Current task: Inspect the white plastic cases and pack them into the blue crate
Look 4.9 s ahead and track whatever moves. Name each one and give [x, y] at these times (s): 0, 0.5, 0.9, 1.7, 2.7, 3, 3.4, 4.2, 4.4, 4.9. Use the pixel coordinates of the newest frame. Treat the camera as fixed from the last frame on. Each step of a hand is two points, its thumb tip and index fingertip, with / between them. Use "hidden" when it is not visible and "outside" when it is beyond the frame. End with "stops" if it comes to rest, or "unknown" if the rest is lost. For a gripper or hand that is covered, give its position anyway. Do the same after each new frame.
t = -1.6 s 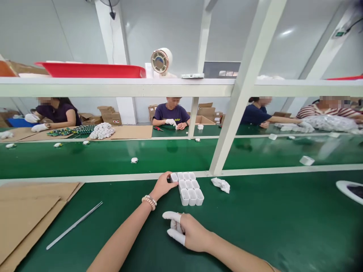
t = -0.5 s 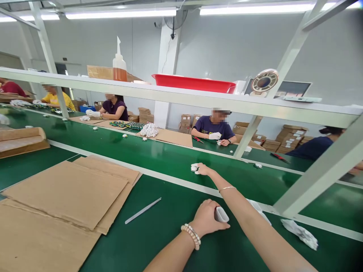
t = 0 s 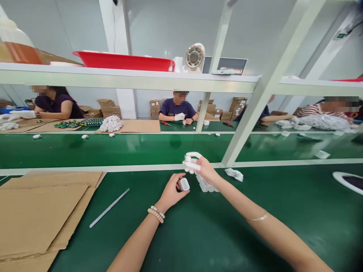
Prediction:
white plastic case: [184, 184] [183, 192] [186, 198] [188, 200] [187, 201] [187, 200] [185, 200] [188, 205] [189, 204] [188, 207]
white insert with green circuit board: [188, 159] [199, 191] [199, 198] [198, 200] [197, 199] [194, 199] [188, 201] [190, 206] [190, 205] [188, 208]
left hand: [188, 192]/[186, 177] [184, 197]/[180, 184] [181, 201]/[182, 192] [183, 198]/[185, 195] [181, 203]/[186, 198] [181, 203]/[185, 198] [179, 202]/[183, 198] [189, 208]/[189, 205] [193, 208]/[190, 207] [195, 213]/[192, 213]
right hand: [183, 163]/[184, 157] [199, 201]/[193, 187] [199, 208]/[193, 193] [198, 213]/[195, 194] [198, 216]/[196, 195] [197, 218]/[193, 197] [194, 226]/[190, 214] [195, 223]/[186, 204] [197, 219]/[190, 199] [197, 225]/[186, 210]

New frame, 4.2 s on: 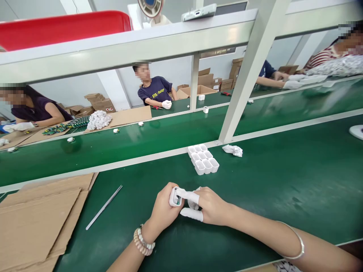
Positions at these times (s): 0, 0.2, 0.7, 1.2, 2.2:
left hand: [180, 196]/[180, 194] [184, 197]/[181, 196] [185, 202]/[182, 202] [187, 205]/[183, 206] [183, 198]/[178, 194]
right hand: [183, 214]/[175, 195] [185, 210]/[176, 190] [185, 217]/[175, 201] [184, 218]/[173, 196] [184, 207]/[177, 192]

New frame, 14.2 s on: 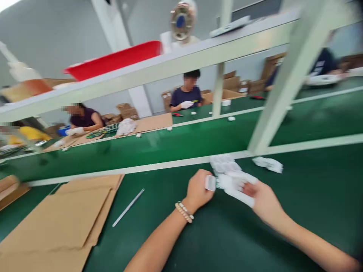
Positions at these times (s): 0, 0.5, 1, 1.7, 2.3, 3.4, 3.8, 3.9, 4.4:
white plastic case: [210, 183] [224, 185] [226, 182] [225, 183] [223, 184] [243, 172] [217, 150] [213, 150] [218, 153]
white insert with green circuit board: [223, 182] [235, 186] [237, 183] [232, 184] [230, 184] [245, 171] [218, 149] [214, 149] [218, 150]
left hand: [212, 186]/[214, 179] [210, 185]/[213, 181] [210, 184]/[213, 180] [209, 184]/[214, 180] [209, 184]/[213, 182] [205, 180]/[205, 170] [197, 155]/[189, 149] [195, 153]/[187, 147] [188, 176]/[186, 182]
right hand: [232, 195]/[229, 179] [227, 196]/[223, 185] [227, 195]/[223, 184] [227, 195]/[232, 196] [227, 199]/[220, 191] [217, 205]/[220, 207] [218, 205]/[215, 203] [219, 207]/[215, 204] [216, 206]/[215, 205]

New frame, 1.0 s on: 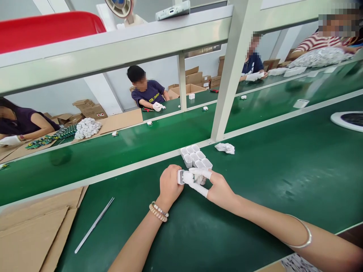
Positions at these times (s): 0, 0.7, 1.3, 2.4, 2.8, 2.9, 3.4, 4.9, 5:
white plastic case: [181, 177] [181, 177] [180, 179] [197, 163] [180, 142] [176, 143] [177, 146] stops
white insert with green circuit board: [188, 178] [187, 177] [182, 179] [198, 162] [181, 142] [177, 142] stops
left hand: [179, 176]/[182, 172] [179, 176]/[182, 172] [179, 176]/[182, 173] [175, 172]/[175, 163] [167, 149]/[160, 144] [165, 148]/[158, 142] [160, 172]/[158, 179] stops
right hand: [192, 184]/[189, 174] [193, 183]/[197, 183] [193, 187]/[187, 181] [186, 194]/[190, 194] [188, 193]/[185, 192] [188, 195]/[185, 193] [186, 195]/[186, 194] [181, 200]/[182, 199] [181, 202]/[185, 204]

